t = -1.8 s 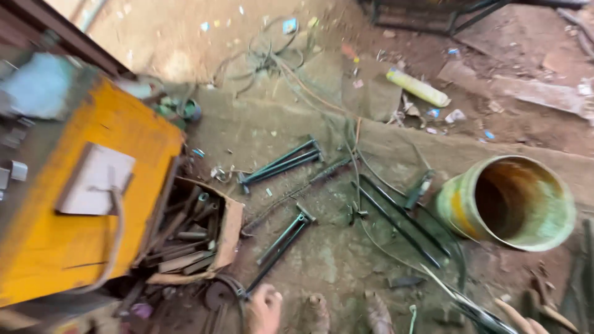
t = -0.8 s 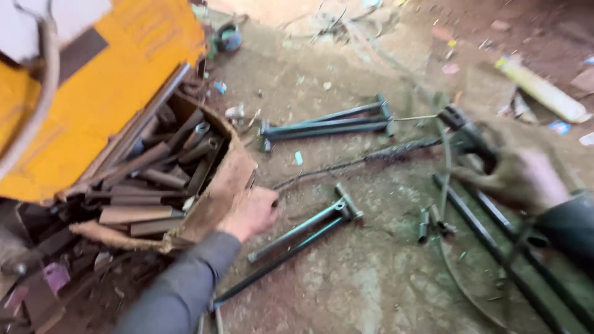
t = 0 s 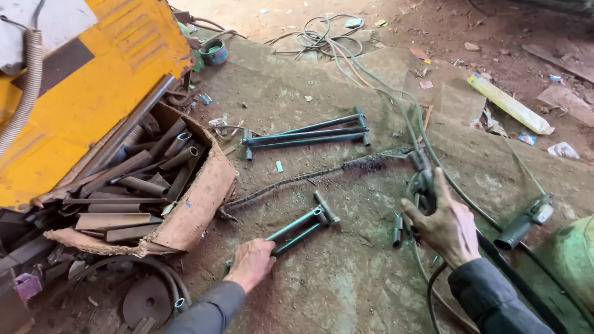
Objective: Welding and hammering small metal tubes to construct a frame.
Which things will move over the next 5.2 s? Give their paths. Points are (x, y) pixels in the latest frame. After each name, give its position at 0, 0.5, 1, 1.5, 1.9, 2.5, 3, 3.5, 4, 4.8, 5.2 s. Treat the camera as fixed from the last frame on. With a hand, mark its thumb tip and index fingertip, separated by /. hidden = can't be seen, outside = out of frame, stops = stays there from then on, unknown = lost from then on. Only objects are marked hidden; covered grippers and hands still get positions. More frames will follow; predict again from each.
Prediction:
welding electrode holder: (424, 186) (433, 181) (454, 211) (411, 198) (430, 186) (436, 190) (443, 187) (471, 205) (455, 201) (418, 204) (415, 203)
dark metal tube with short cross tubes at its ends: (253, 261) (253, 258) (256, 257) (257, 259) (256, 254) (266, 234) (289, 210) (311, 168) (300, 163) (280, 177) (284, 177)
left hand: (272, 257)/(269, 253) (271, 257)/(267, 253) (268, 254)/(267, 249) (268, 256)/(267, 249) (261, 254)/(262, 249) (280, 217)/(270, 222) (303, 201)/(286, 212) (314, 199)/(305, 188) (320, 188)/(308, 196) (321, 178)/(303, 191) (321, 179)/(304, 190)
right hand: (405, 204)/(445, 165) (413, 204)/(451, 166) (456, 188)/(447, 198) (394, 214)/(436, 178) (405, 206)/(464, 174) (411, 209)/(471, 178) (417, 208)/(478, 177) (440, 221)/(507, 197) (430, 217)/(489, 194) (394, 226)/(433, 197) (395, 224)/(434, 193)

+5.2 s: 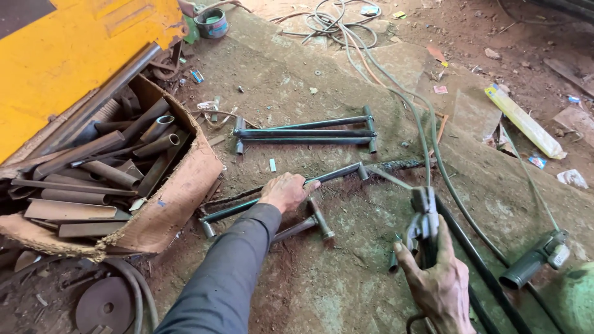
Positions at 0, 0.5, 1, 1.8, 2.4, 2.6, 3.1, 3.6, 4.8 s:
right hand: (400, 248)/(446, 216) (395, 247)/(443, 219) (399, 252)/(459, 220) (393, 249)/(449, 214) (395, 249)/(449, 212) (394, 249)/(448, 211) (396, 251)/(451, 212) (395, 247)/(449, 211) (399, 251)/(453, 215)

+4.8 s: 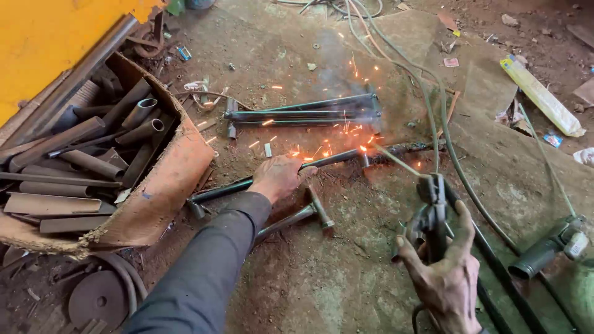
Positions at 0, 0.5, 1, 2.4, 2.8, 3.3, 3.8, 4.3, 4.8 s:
welding electrode holder: (432, 215) (425, 215) (427, 218) (452, 221) (483, 225) (497, 239) (503, 236) (484, 226) (439, 222)
dark metal tube with short cross tubes at its ends: (277, 176) (276, 177) (276, 178) (281, 176) (281, 131) (264, 207) (271, 214) (286, 189) (294, 194)
left hand: (315, 170)/(295, 174) (315, 171)/(295, 177) (316, 171)/(295, 176) (317, 171)/(299, 172) (296, 122)/(294, 134) (241, 198)/(258, 210) (282, 214)/(271, 207) (302, 188)/(289, 190) (314, 191)/(296, 197)
right hand: (402, 243)/(464, 203) (398, 240)/(458, 202) (400, 245)/(462, 204) (417, 245)/(483, 213) (442, 248)/(517, 221) (454, 265)/(539, 230) (460, 260)/(543, 229) (451, 247)/(515, 220) (407, 244)/(480, 212)

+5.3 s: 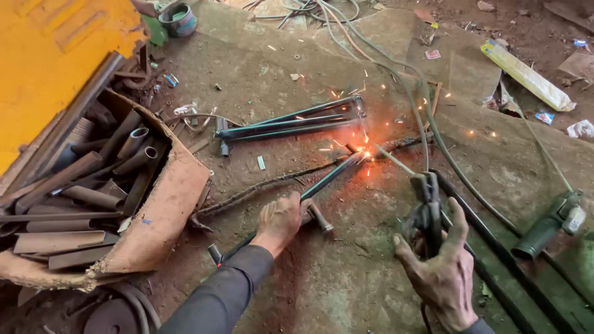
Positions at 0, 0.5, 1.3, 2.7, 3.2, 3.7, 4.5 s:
welding electrode holder: (427, 213) (416, 218) (445, 231) (416, 210) (421, 214) stops
right hand: (397, 242)/(457, 200) (389, 249)/(452, 202) (429, 230)/(434, 222) (394, 238)/(455, 190) (394, 240)/(460, 194) (394, 242)/(460, 198) (396, 243)/(459, 201)

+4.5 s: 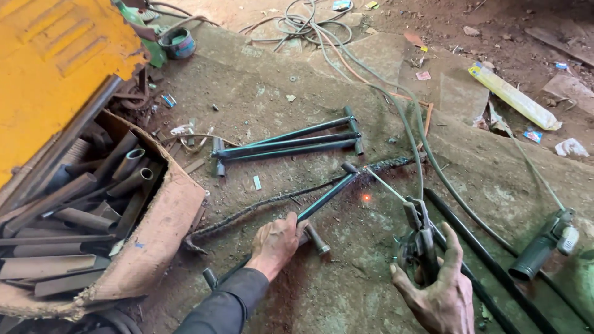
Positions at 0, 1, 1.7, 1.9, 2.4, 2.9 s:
welding electrode holder: (420, 239) (410, 244) stops

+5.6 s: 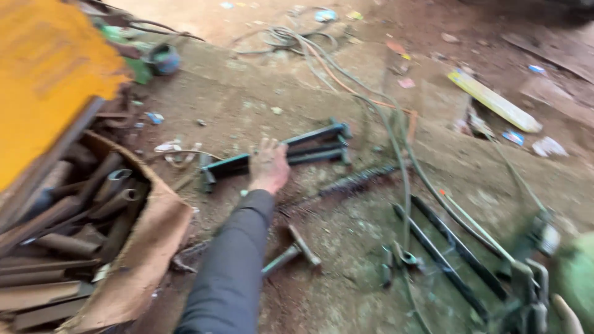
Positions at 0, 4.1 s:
welding electrode holder: (531, 299) (378, 277)
dark metal tube with short cross tubes at its ends: (273, 152) (298, 159)
left hand: (283, 155)/(286, 146) (405, 290)/(376, 271)
right hand: (490, 321)/(549, 293) outside

